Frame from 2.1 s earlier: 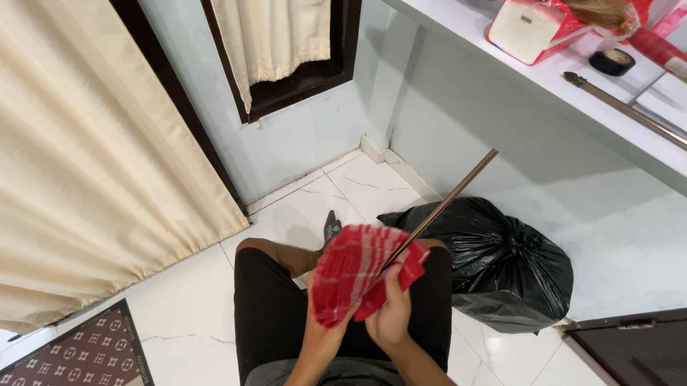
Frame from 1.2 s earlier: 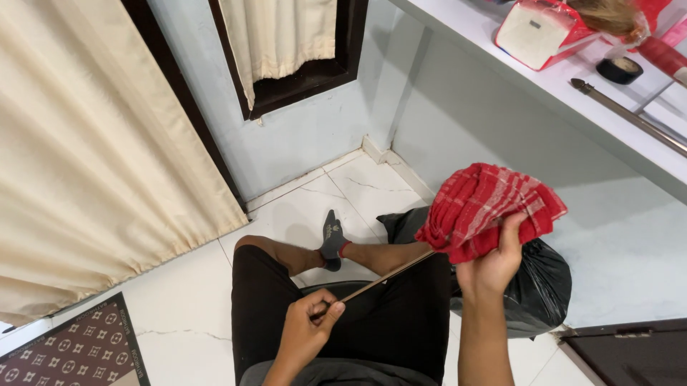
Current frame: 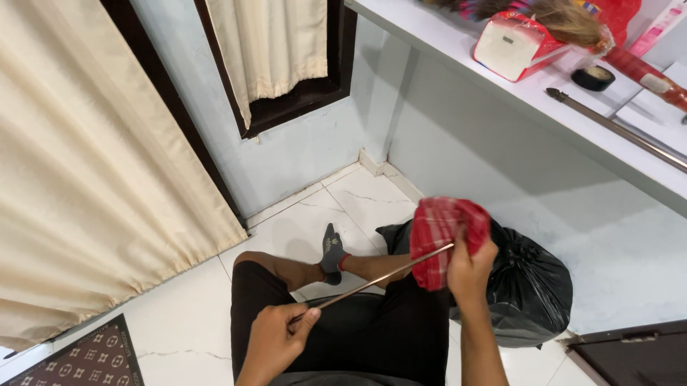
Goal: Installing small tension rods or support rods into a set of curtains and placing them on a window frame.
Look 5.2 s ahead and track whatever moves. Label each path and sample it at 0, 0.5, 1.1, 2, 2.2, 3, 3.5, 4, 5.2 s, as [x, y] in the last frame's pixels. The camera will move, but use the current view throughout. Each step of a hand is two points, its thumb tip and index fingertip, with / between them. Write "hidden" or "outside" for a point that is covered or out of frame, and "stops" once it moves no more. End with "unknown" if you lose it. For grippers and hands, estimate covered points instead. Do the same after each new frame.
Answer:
red checkered cloth: [445, 238] [466, 238] [466, 230] [336, 292] [390, 226] [350, 265] [426, 189] [419, 221] [393, 302]
thin bronze curtain rod with finial: [376, 281] [387, 286] [390, 287] [373, 249] [372, 263] [386, 225] [373, 266] [367, 275] [325, 286]
left hand: [319, 311]/[300, 334] [326, 312]/[307, 334] [332, 316]/[313, 338] [308, 300]/[333, 320] [304, 298]/[347, 314] [329, 299]/[338, 316] [330, 310]/[327, 331] [321, 310]/[313, 318] [277, 285]/[265, 270]
right hand: [461, 227]/[455, 220] [483, 238]/[488, 228] [483, 239]/[488, 227] [335, 318]/[337, 291] [387, 255]/[388, 225] [355, 296]/[352, 264] [442, 198]/[439, 180] [426, 215]/[428, 210] [397, 289]/[391, 283]

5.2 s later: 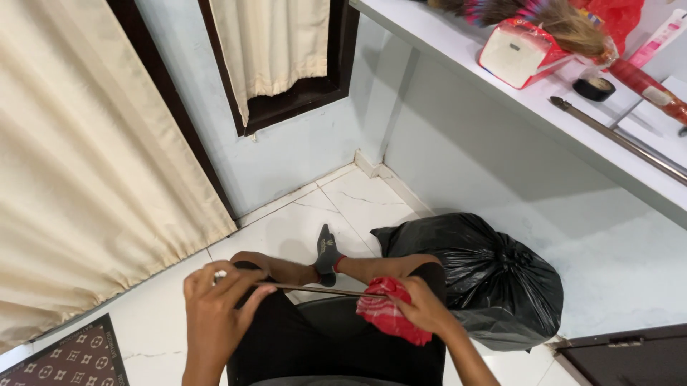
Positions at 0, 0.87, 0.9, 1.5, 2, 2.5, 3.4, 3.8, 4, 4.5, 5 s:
red checkered cloth: [389, 309] [438, 280] [447, 275] [504, 326] [479, 302] [468, 274] [444, 342] [421, 314] [435, 307] [477, 261] [385, 299]
thin bronze curtain rod with finial: [322, 291] [392, 278] [398, 284] [417, 334] [416, 321] [410, 318] [371, 331] [386, 325] [395, 323] [413, 308] [424, 287]
left hand: [275, 287]/[263, 272] [354, 315]/[360, 318] [357, 321]/[362, 324] [364, 358]/[352, 376] [366, 352]/[353, 368] [364, 345]/[362, 355] [328, 348]/[349, 332] [321, 352]/[344, 349] [347, 339]/[349, 338] [356, 339]/[356, 355] [367, 331]/[362, 346]
right hand: [393, 297]/[388, 290] [462, 283]/[458, 268] [476, 279]/[473, 261] [521, 306]/[506, 312] [502, 296]/[487, 264] [502, 268]/[481, 247] [438, 317]/[455, 317] [423, 315]/[427, 293] [440, 306]/[447, 294] [513, 270]/[503, 252] [428, 308]/[410, 288]

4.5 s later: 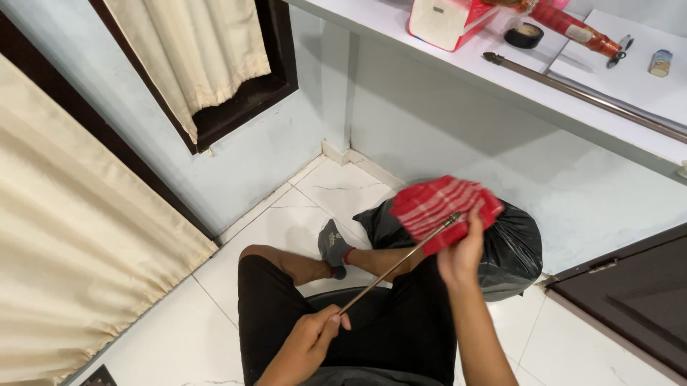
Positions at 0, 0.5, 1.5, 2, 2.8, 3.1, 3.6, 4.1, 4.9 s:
red checkered cloth: [442, 211] [361, 270] [381, 245] [380, 256] [379, 263] [384, 245] [407, 242] [401, 253] outside
thin bronze curtain rod with finial: [389, 271] [398, 249] [403, 247] [405, 252] [415, 249] [403, 242] [398, 256] [404, 258] [395, 246]
left hand: [339, 316]/[344, 331] [352, 305]/[351, 320] [348, 297]/[339, 328] [351, 300]/[347, 317] [360, 300]/[356, 297] [349, 295]/[336, 294] [350, 304]/[336, 302] [349, 312]/[339, 347] [349, 308]/[339, 334]
right hand: [476, 211]/[464, 196] [403, 268]/[383, 253] [422, 250]/[403, 229] [424, 259]/[412, 237] [423, 264]/[405, 245] [419, 258]/[407, 235] [447, 250]/[427, 227] [442, 251]/[416, 232] outside

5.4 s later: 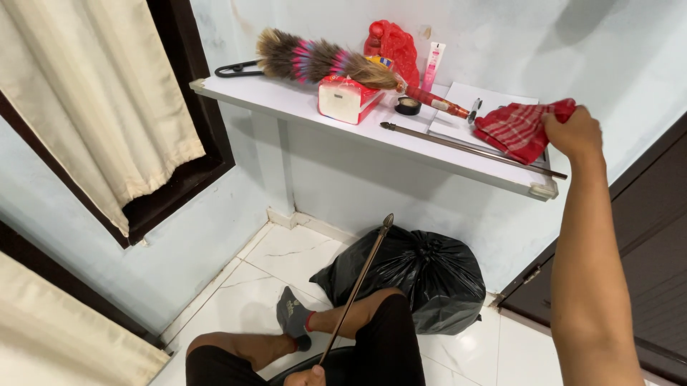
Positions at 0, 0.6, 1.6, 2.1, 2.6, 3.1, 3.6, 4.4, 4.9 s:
thin bronze curtain rod with finial: [354, 292] [342, 292] [272, 259] [255, 227] [249, 199] [259, 187] [262, 188] [279, 265] [291, 224]
bronze curtain rod with finial: [472, 150] [472, 148] [234, 211] [209, 207] [214, 177] [234, 163] [253, 202] [291, 159] [277, 179]
small cream patterned curtain: [99, 102] [99, 102] [99, 102] [99, 102] [118, 124] [153, 99] [177, 105] [220, 124] [191, 109]
left hand: [318, 358]/outside [313, 365]/outside [261, 321]/[272, 341] [139, 216]/[98, 220] [187, 172]/[184, 170] [200, 170]/[191, 158] [224, 175]/[223, 165] [254, 183]/[265, 182] [259, 178]/[226, 164]
right hand: [548, 118]/[566, 117] [492, 155]/[494, 147] [239, 268]/[243, 260] [240, 228]/[235, 245] [236, 195]/[232, 209] [250, 181]/[244, 191] [252, 178]/[249, 186] [291, 187]/[282, 193] [286, 196]/[270, 200]

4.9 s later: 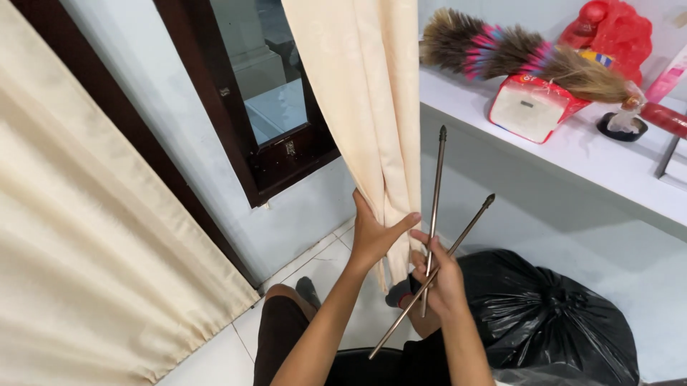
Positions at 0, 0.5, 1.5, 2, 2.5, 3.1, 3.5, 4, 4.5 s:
thin bronze curtain rod with finial: [433, 276] [437, 301] [470, 317] [539, 329] [535, 354] [502, 344] [465, 336] [466, 336] [475, 327]
bronze curtain rod with finial: [434, 220] [419, 257] [444, 239] [464, 270] [454, 321] [446, 314] [431, 315] [411, 315] [455, 328]
small cream patterned curtain: [370, 129] [368, 134] [362, 145] [331, 161] [305, 175] [306, 181] [310, 189] [327, 191] [339, 195]
left hand: [414, 215]/[373, 187] [401, 229]/[397, 216] [410, 278]/[425, 275] [366, 279]/[349, 260] [347, 282]/[323, 258] [353, 284]/[308, 259] [381, 297]/[338, 265] [390, 307]/[383, 295] [365, 304]/[358, 286]
right hand: [434, 238]/[410, 235] [429, 272]/[409, 280] [450, 293]/[425, 286] [508, 311]/[488, 302] [510, 349]/[507, 348] [510, 347]/[491, 321] [484, 342]/[464, 311] [476, 343]/[462, 322] [464, 332]/[451, 316]

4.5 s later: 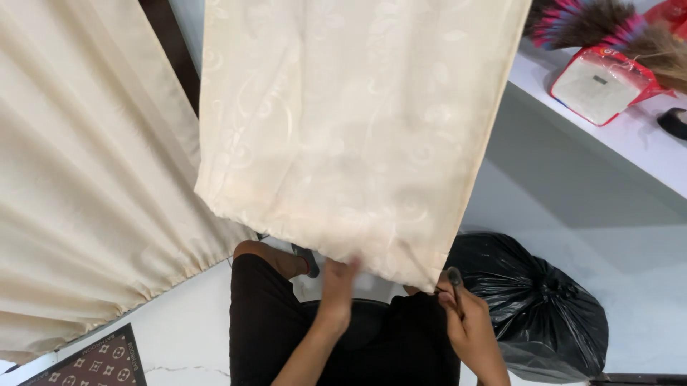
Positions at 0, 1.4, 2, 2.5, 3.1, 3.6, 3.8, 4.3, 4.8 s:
thin bronze curtain rod with finial: [457, 295] [463, 288] [412, 286] [523, 303] [498, 298] [487, 298] [454, 289] [430, 272] [469, 271]
bronze curtain rod with finial: [438, 292] [356, 263] [314, 250] [301, 244] [311, 247] [309, 250] [315, 253] [315, 254] [343, 256]
small cream patterned curtain: [354, 134] [366, 131] [362, 133] [325, 130] [328, 132] [348, 144] [362, 144] [345, 143] [362, 140]
left hand: [357, 254]/[352, 238] [287, 232]/[272, 219] [338, 245]/[349, 245] [314, 238]/[314, 230] [313, 239]/[320, 237] [346, 253]/[337, 235] [347, 253]/[338, 237] [351, 256]/[341, 239] [329, 248]/[326, 236]
right hand: [446, 298]/[436, 281] [472, 293]/[460, 276] [427, 285]/[415, 269] [537, 281]/[498, 288] [532, 283]/[497, 297] [465, 264]/[433, 263] [444, 280]/[405, 254] [427, 273]/[413, 267] [451, 264]/[437, 268]

